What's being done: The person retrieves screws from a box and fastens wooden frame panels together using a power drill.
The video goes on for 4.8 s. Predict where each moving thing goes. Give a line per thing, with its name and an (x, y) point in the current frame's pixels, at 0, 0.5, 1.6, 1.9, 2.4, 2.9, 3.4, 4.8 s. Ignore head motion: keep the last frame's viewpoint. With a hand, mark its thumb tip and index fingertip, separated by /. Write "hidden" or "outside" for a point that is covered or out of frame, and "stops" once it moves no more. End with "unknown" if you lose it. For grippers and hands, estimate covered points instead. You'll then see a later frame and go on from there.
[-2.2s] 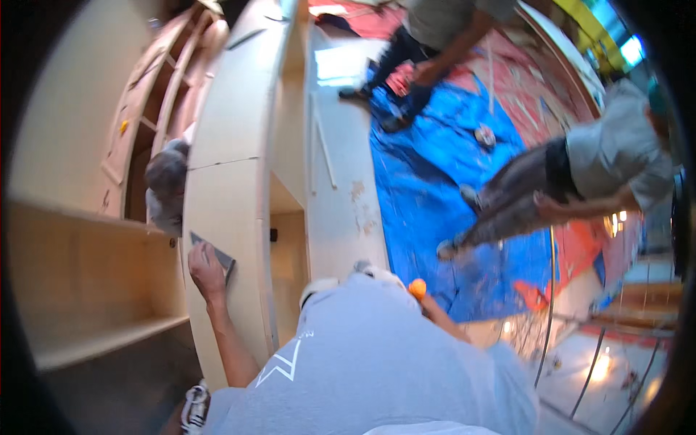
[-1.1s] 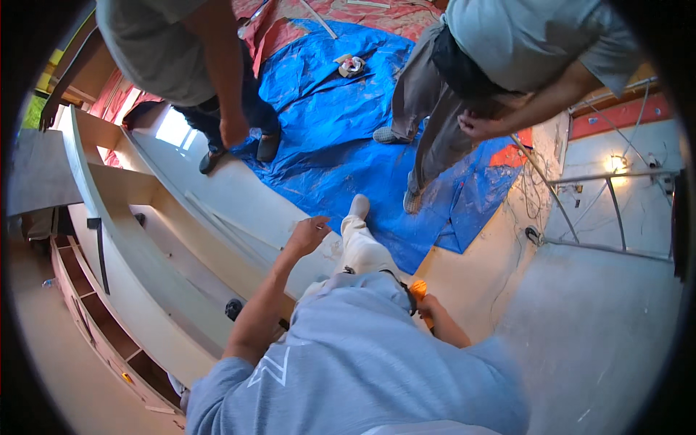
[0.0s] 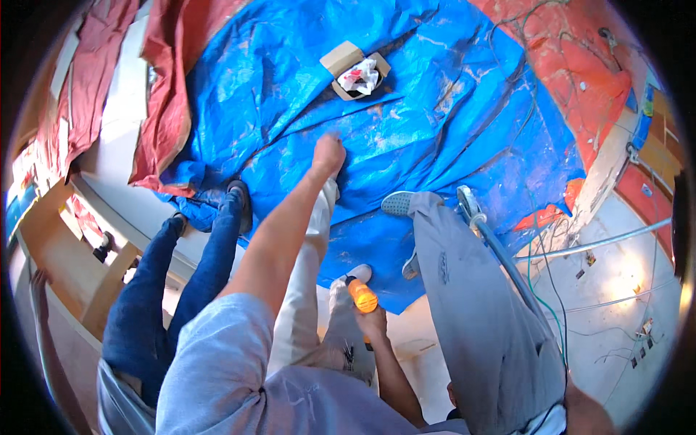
orange cordless drill: (363, 296) (338, 284) (338, 273) (339, 273) (346, 268) (353, 270) (385, 258) (145, 371)
bunch of dark screws: hidden hidden hidden hidden hidden (346, 81) (338, 76) (224, 339)
left hand: (339, 141)/(340, 135) (354, 83)/(356, 73) (357, 82)/(354, 79) (353, 79)/(350, 76) (355, 80)/(353, 80) (347, 81)/(347, 81) (334, 74)/(342, 77) (212, 338)/(211, 334)
right hand: (354, 306)/(364, 306) (328, 291)/(337, 290) (326, 280)/(332, 276) (327, 282)/(333, 278) (332, 276)/(337, 268) (339, 281)/(345, 275) (366, 268)/(370, 261) (181, 382)/(163, 367)

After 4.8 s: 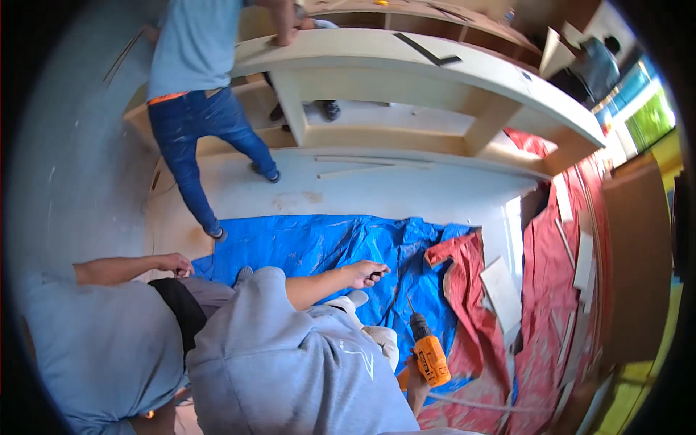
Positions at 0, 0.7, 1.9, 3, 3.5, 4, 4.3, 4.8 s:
orange cordless drill: (430, 357) (438, 221) (330, 86) (313, 59) (318, 54) (303, 10) (279, 9) (269, 11)
bunch of dark screws: (377, 274) (341, 211) (289, 125) (277, 97) (276, 78) (287, 50) (281, 48) (280, 48)
dark screw: hidden (345, 199) (290, 120) (276, 93) (274, 75) (276, 51) (270, 52) (267, 54)
left hand: (386, 267)/(388, 273) (335, 194)/(342, 196) (283, 122)/(287, 121) (270, 95)/(272, 94) (268, 76)/(272, 74) (280, 50)/(282, 47) (275, 50)/(275, 47) (272, 51)/(272, 48)
right hand: (410, 359)/(420, 350) (427, 240)/(424, 231) (331, 95)/(324, 91) (313, 62)/(309, 62) (319, 58)/(309, 53) (307, 21)/(302, 19) (285, 16)/(281, 16) (277, 17)/(274, 18)

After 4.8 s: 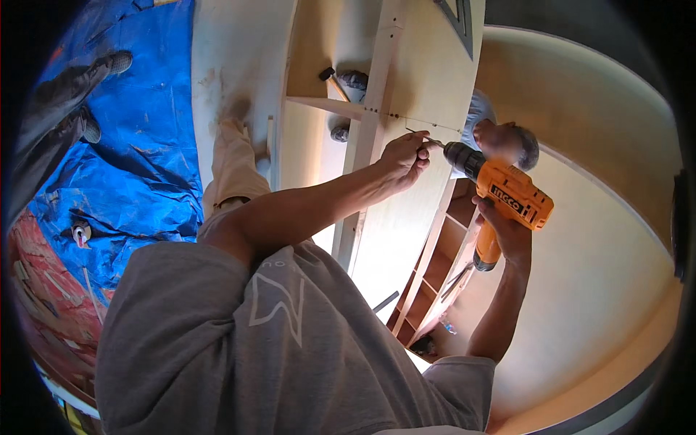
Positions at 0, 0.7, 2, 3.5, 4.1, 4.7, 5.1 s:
orange cordless drill: (509, 191) (519, 182) (509, 177) (493, 175) (490, 178) (489, 182) (476, 149)
bunch of dark screws: (419, 154) (351, 128) hidden hidden hidden hidden hidden
dark screw: (412, 132) (415, 131) (415, 129) hidden hidden hidden (395, 109)
left hand: (421, 136)/(428, 135) (356, 128)/(365, 126) (580, 161)/(587, 167) (545, 203)/(545, 198) (547, 202)/(545, 194) (543, 195)/(540, 188) (537, 104)/(539, 92)
right hand: (483, 203)/(487, 189) (494, 198)/(497, 182) (481, 195)/(485, 189) (476, 190)/(483, 189) (478, 189)/(485, 181) (472, 183)/(476, 168) (468, 181)/(472, 157)

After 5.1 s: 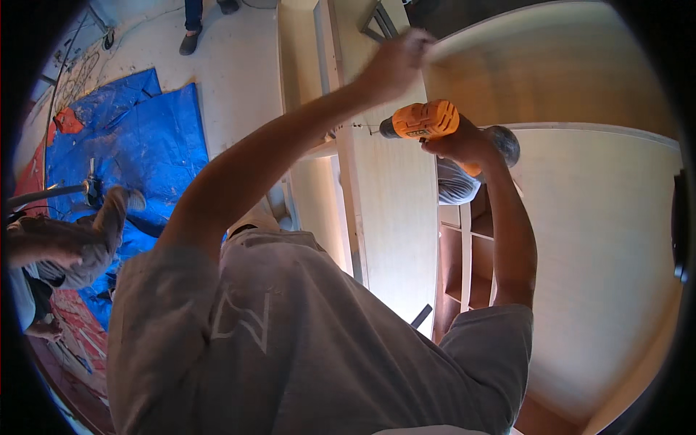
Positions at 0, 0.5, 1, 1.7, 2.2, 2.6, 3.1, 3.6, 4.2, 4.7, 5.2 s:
orange cordless drill: (424, 121) (438, 234) (413, 257) (443, 162) (436, 141) (440, 123) (442, 127) (439, 125) (435, 123) (430, 110) (428, 120)
dark screw: hidden hidden (332, 196) (381, 136) (370, 134) stops
left hand: (430, 50)/(431, 42) (322, 177)/(326, 186) (328, 175)/(334, 184) (328, 181)/(330, 192) (291, 176)/(294, 185) (292, 184)/(296, 191) stops
right hand: (428, 148)/(427, 131) (412, 251)/(422, 225) (388, 269)/(396, 247) (419, 173)/(425, 162) (420, 156)/(425, 140) (425, 143)/(428, 134) (425, 145)/(430, 136) (424, 145)/(427, 133) (421, 145)/(424, 132) (421, 135)/(425, 128) (421, 145)/(424, 121)

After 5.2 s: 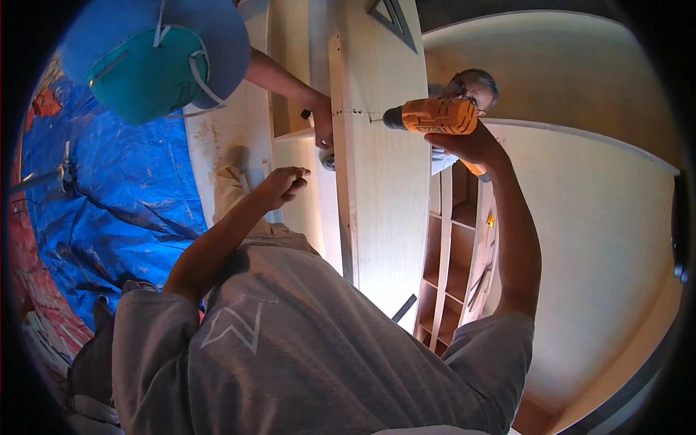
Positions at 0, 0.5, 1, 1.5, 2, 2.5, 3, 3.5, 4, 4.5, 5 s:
orange cordless drill: (437, 116) (441, 114) (442, 114) (443, 114) (444, 113) (446, 115) (444, 114) (477, 159) (440, 126) (446, 147) (434, 145)
left hand: (302, 170)/(308, 176) (300, 173)/(306, 178) (301, 174)/(305, 179) (303, 176)/(310, 179) (305, 180)/(312, 183) (306, 181)/(312, 185) (307, 180)/(313, 184) (496, 100)/(507, 85) (510, 139)/(507, 133) (511, 152)/(513, 144) (516, 158)/(520, 143)
right hand: (429, 141)/(432, 117) (431, 139)/(434, 118) (434, 139)/(435, 121) (435, 140)/(435, 119) (436, 138)/(437, 124) (435, 140)/(438, 122) (436, 140)/(437, 119) (438, 136)/(438, 114) (447, 151)/(437, 126) (452, 149)/(438, 128) (445, 140)/(431, 119)

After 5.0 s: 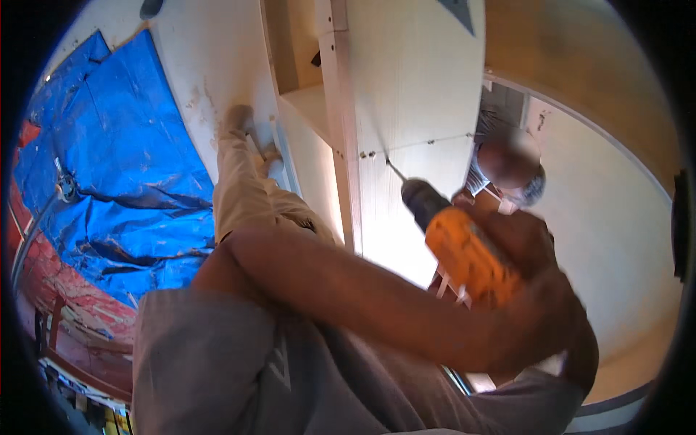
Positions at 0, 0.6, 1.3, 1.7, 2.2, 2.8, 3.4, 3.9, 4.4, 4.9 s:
orange cordless drill: (465, 252) (410, 314) (401, 319) (401, 313) (407, 302) (423, 291) (482, 270) (531, 224) (540, 211) (535, 216)
dark screw: hidden hidden (391, 223) (403, 218) (402, 198) (410, 195) (451, 181) (448, 158) (450, 169) hidden
left hand: (544, 311)/(561, 292) (355, 185)/(358, 202) (395, 205)/(397, 220) (406, 202)/(410, 217) (400, 176)/(408, 192) (411, 174)/(419, 190) (451, 169)/(460, 171) (452, 151)/(457, 146) (448, 164)/(455, 165) (592, 271)/(585, 235)
right hand: (482, 244)/(476, 206) (395, 320)/(417, 296) (384, 321)/(408, 310) (392, 315)/(412, 301) (393, 302)/(412, 290) (396, 299)/(411, 282) (459, 275)/(468, 266) (504, 237)/(511, 227) (512, 228)/(517, 219) (515, 230)/(519, 223)

